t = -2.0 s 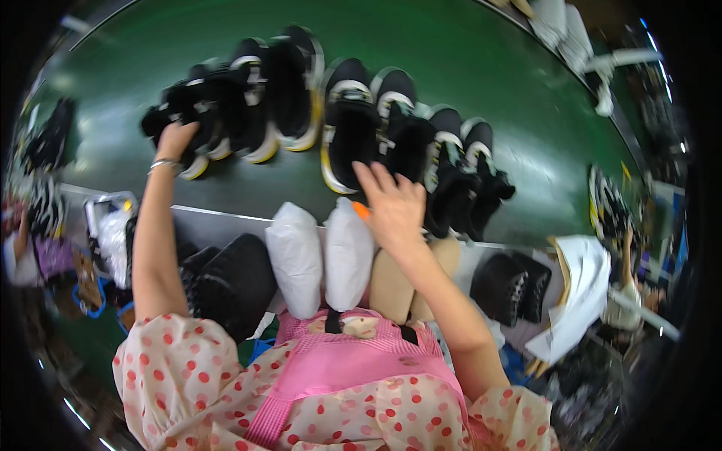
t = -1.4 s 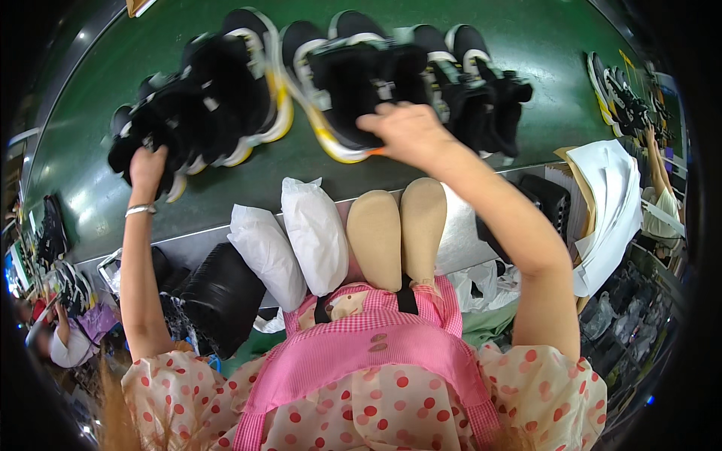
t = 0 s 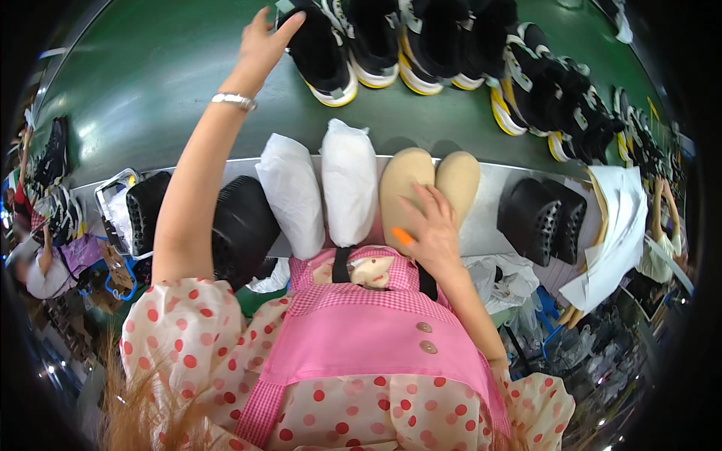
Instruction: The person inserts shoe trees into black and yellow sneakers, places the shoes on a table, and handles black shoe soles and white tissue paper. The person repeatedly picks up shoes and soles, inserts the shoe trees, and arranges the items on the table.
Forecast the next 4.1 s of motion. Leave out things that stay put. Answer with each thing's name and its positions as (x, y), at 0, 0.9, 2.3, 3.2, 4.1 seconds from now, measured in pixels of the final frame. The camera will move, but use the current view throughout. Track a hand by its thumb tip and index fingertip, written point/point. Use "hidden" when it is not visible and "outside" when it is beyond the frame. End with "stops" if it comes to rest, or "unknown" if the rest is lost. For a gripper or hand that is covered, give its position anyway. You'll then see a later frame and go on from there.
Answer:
black and yellow sneaker: (319, 54) (179, 104) stops
stack of black perforated shoe trees: hidden hidden (469, 261) (469, 261) (469, 284)
stack of black perforated shoe trees: hidden hidden (473, 292) (462, 285) (476, 315)
stack of beige shoe inserts: (406, 194) (409, 212) hidden hidden hidden
stack of beige shoe inserts: (456, 186) (443, 209) hidden hidden hidden
large white sack: hidden (511, 298) (489, 250) (493, 269) (493, 269)
left hand: (299, 18)/(270, 12) (407, 211)/(436, 184) (458, 233)/(459, 224) (477, 251)/(487, 245) (474, 299)/(479, 276)
right hand: (404, 229)/(407, 202) (403, 239)/(425, 209) (451, 284)/(457, 278) (459, 288)/(453, 286) (464, 310)/(471, 313)

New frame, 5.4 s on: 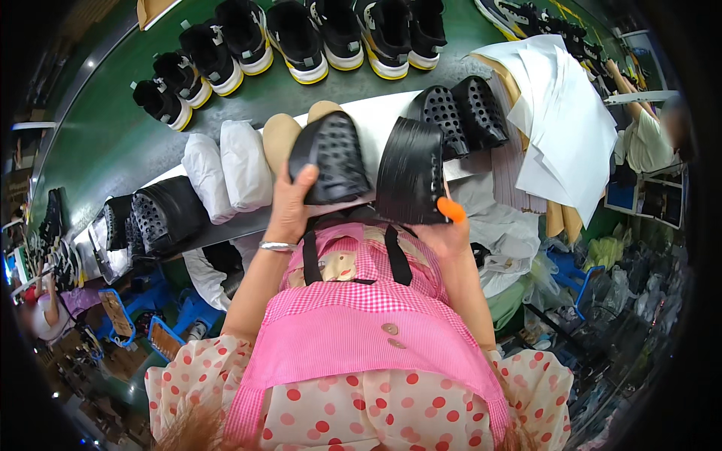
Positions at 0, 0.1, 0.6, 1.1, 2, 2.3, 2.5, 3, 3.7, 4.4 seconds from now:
black and yellow sneaker: (162, 105) (162, 105) (162, 105) (162, 105) (162, 105) (162, 105) (162, 105) (162, 105) (151, 119) (216, 75)
black and yellow sneaker: (183, 79) (183, 79) (183, 79) (183, 79) (183, 79) (183, 79) (183, 79) (183, 79) (172, 96) (242, 53)
black and yellow sneaker: (212, 60) (212, 60) (212, 60) (212, 60) (212, 60) (212, 60) (212, 60) (212, 60) (192, 77) (267, 31)
black and yellow sneaker: (245, 35) (245, 35) (245, 35) (245, 35) (245, 35) (245, 35) (245, 35) (245, 35) (225, 49) (302, 7)
stack of black perforated shoe trees: (329, 158) (301, 151) (348, 163) (387, 154) (361, 145) (364, 137) (364, 133) (354, 129) stops
stack of black perforated shoe trees: (411, 169) (405, 162) (392, 142) stops
stack of beige shoe inserts: (281, 141) (281, 141) (281, 141) (281, 141) (281, 141) (263, 132) (272, 163) (288, 163) stops
stack of beige shoe inserts: (324, 112) (324, 112) (324, 112) (324, 112) (324, 112) (316, 144) (329, 157) stops
white tissue-wrapped shoe inserts: (206, 177) (206, 177) (206, 177) (206, 177) (185, 140) (198, 162) (209, 177) (212, 183) stops
white tissue-wrapped shoe inserts: (246, 165) (246, 165) (246, 165) (246, 165) (227, 132) (240, 156) (249, 160) (244, 165) stops
left hand: (313, 167)/(308, 150) (276, 161)/(285, 150) (323, 175)/(333, 156) (380, 171)/(356, 137) (249, 136)/(235, 110) (262, 171)/(240, 143) (273, 186)/(253, 154) (186, 137)/(169, 112) (178, 122)/(168, 115) (260, 75)/(248, 65)
right hand: (430, 194)/(423, 156) (410, 184)/(424, 146) (381, 180)/(393, 141) (396, 183)/(414, 142) (366, 172)/(387, 134) (362, 162)/(382, 124) (366, 163)/(379, 121) (342, 121)/(344, 92) (212, 104)/(210, 92) (364, 51)/(362, 37)

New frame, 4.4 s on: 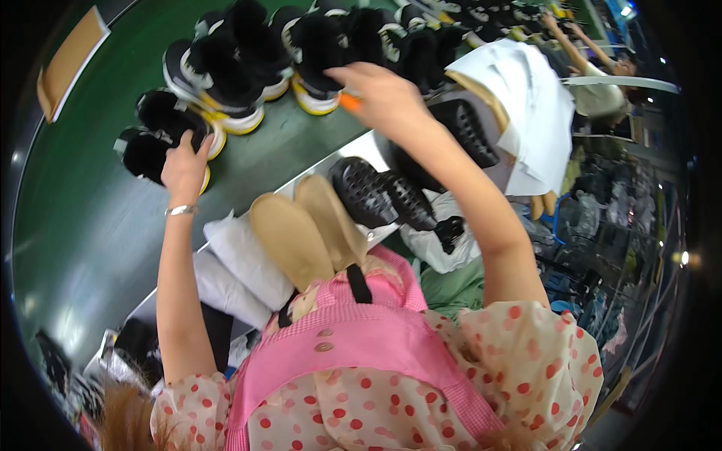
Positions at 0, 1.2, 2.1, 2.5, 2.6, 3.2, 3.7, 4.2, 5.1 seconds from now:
black and yellow sneaker: (158, 158) (140, 219) (118, 203) (119, 197) (122, 192) (123, 191) (123, 212) (105, 239) (105, 239)
black and yellow sneaker: (180, 122) (140, 146) stops
stack of black perforated shoe trees: (407, 201) (407, 201) (407, 201) (407, 201) (407, 201) (407, 201) (407, 201) (390, 187) (385, 174)
black perforated shoe tree: hidden (261, 235) (139, 180) hidden hidden hidden hidden hidden hidden
left hand: (210, 141)/(189, 130) (230, 239)/(220, 184) (175, 204)/(163, 193) (178, 205)/(167, 192) (181, 207)/(170, 195) (176, 199)/(172, 205) (158, 231)/(140, 203) (374, 237)/(383, 213) (191, 222)/(207, 204)
right hand: (345, 98)/(338, 79) (305, 245)/(317, 220) (146, 172)/(155, 154) (146, 174)/(147, 164) (148, 177)/(149, 171) (140, 203)/(137, 193) (433, 223)/(441, 195) (402, 216)/(410, 192) (251, 236)/(255, 217)

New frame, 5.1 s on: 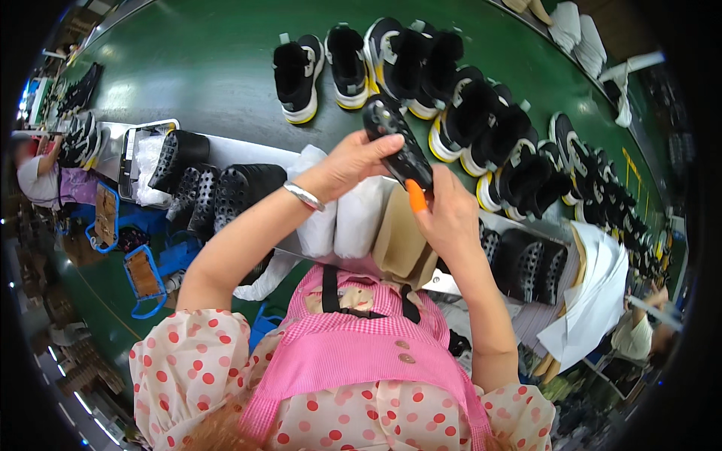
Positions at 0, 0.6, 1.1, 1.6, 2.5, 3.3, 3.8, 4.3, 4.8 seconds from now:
black and yellow sneaker: (347, 65) (347, 64) (340, 65) (327, 56) (274, 59) stops
black and yellow sneaker: (393, 62) (393, 62) (393, 62) (393, 62) (339, 94) (325, 84) (315, 84) stops
black and yellow sneaker: (460, 115) (460, 115) (460, 115) (461, 102) (431, 102) (406, 94) stops
black perforated shoe tree: (397, 144) (348, 64) hidden hidden hidden hidden hidden hidden hidden
black perforated shoe tree: hidden hidden hidden hidden hidden (515, 260) (490, 241) (425, 202) (388, 172)
left hand: (398, 136)/(404, 141) (346, 102)/(347, 82) (346, 102)/(340, 99) (364, 79)/(375, 54) (382, 119)/(385, 105) (347, 117)/(362, 88) (480, 185)/(488, 175) (420, 149)/(423, 159) (374, 122)/(387, 125)
right hand: (415, 187)/(432, 179) (355, 67)/(369, 65) (334, 63)/(331, 64) (426, 124)/(440, 122) (444, 166)/(451, 150) (501, 286)/(524, 283) (494, 282)/(512, 274) (430, 236)/(454, 231) (398, 208)/(424, 197)

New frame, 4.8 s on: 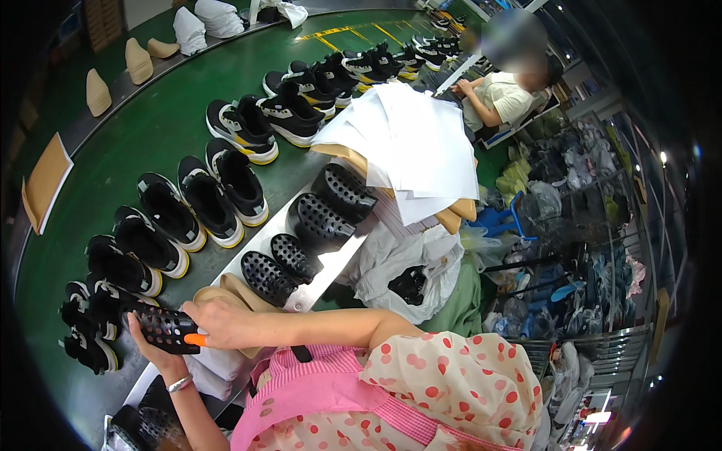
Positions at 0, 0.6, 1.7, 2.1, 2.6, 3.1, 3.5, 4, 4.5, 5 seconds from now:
black and yellow sneaker: (115, 302) (115, 302) (114, 311) (103, 317) (93, 316) (84, 344) stops
black and yellow sneaker: (123, 266) (123, 266) (123, 266) (123, 266) (123, 266) (123, 266) (123, 266) (104, 290) (101, 292) (92, 313)
black perforated shoe tree: hidden hidden hidden hidden (331, 199) (302, 224) (139, 331) (95, 315) hidden hidden
left hand: (128, 317)/(137, 303) (128, 330)/(141, 321) (149, 338)/(146, 344) (124, 341)/(115, 338) (115, 337)/(102, 319) (185, 335)/(162, 303) (128, 336)/(133, 325) (124, 337)/(110, 320) (127, 325)/(128, 333) (115, 333)/(99, 320)
right hand: (193, 336)/(192, 312) (180, 345)/(176, 323) (110, 319)/(113, 318) (130, 315)/(122, 303) (357, 229)/(367, 205) (338, 255)/(340, 225) (175, 337)/(162, 317) (96, 317)/(100, 303) (95, 308)/(97, 308) (128, 290)/(129, 280)

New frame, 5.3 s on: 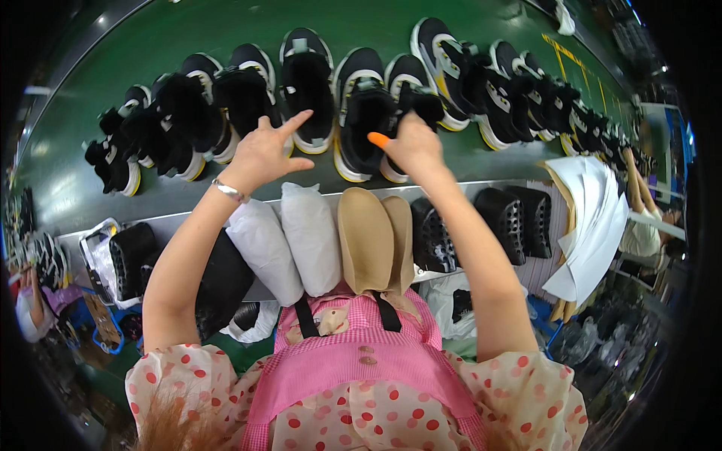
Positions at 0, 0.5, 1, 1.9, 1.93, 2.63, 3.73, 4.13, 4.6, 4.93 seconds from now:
black and yellow sneaker: (248, 96) (284, 106) (270, 105) (242, 109) stops
black and yellow sneaker: (307, 90) (340, 87) (353, 96) (551, 268) stops
black and yellow sneaker: (363, 113) (387, 98) (359, 97) stops
black and yellow sneaker: (413, 101) (431, 76) (394, 78) stops
black perforated shoe tree: hidden hidden (507, 223) (507, 223) (507, 223) (507, 223) (507, 223) (511, 227) (453, 262) (337, 225)
left hand: (301, 160)/(304, 111) (347, 129)/(335, 112) (327, 139)/(326, 95) (411, 252)/(434, 220) (410, 252)/(433, 220) (409, 252)/(432, 221) (408, 259)/(434, 227) (412, 270)/(432, 238) (433, 236)/(430, 210) (285, 177)/(306, 185)
right hand: (378, 135)/(406, 123) (422, 99)/(428, 81) (491, 247)/(503, 230) (489, 248)/(508, 232) (489, 248)/(507, 232) (487, 245)/(506, 229) (488, 242)/(517, 229) (498, 250)/(520, 237) (460, 281)/(476, 259) (354, 244)/(375, 220)

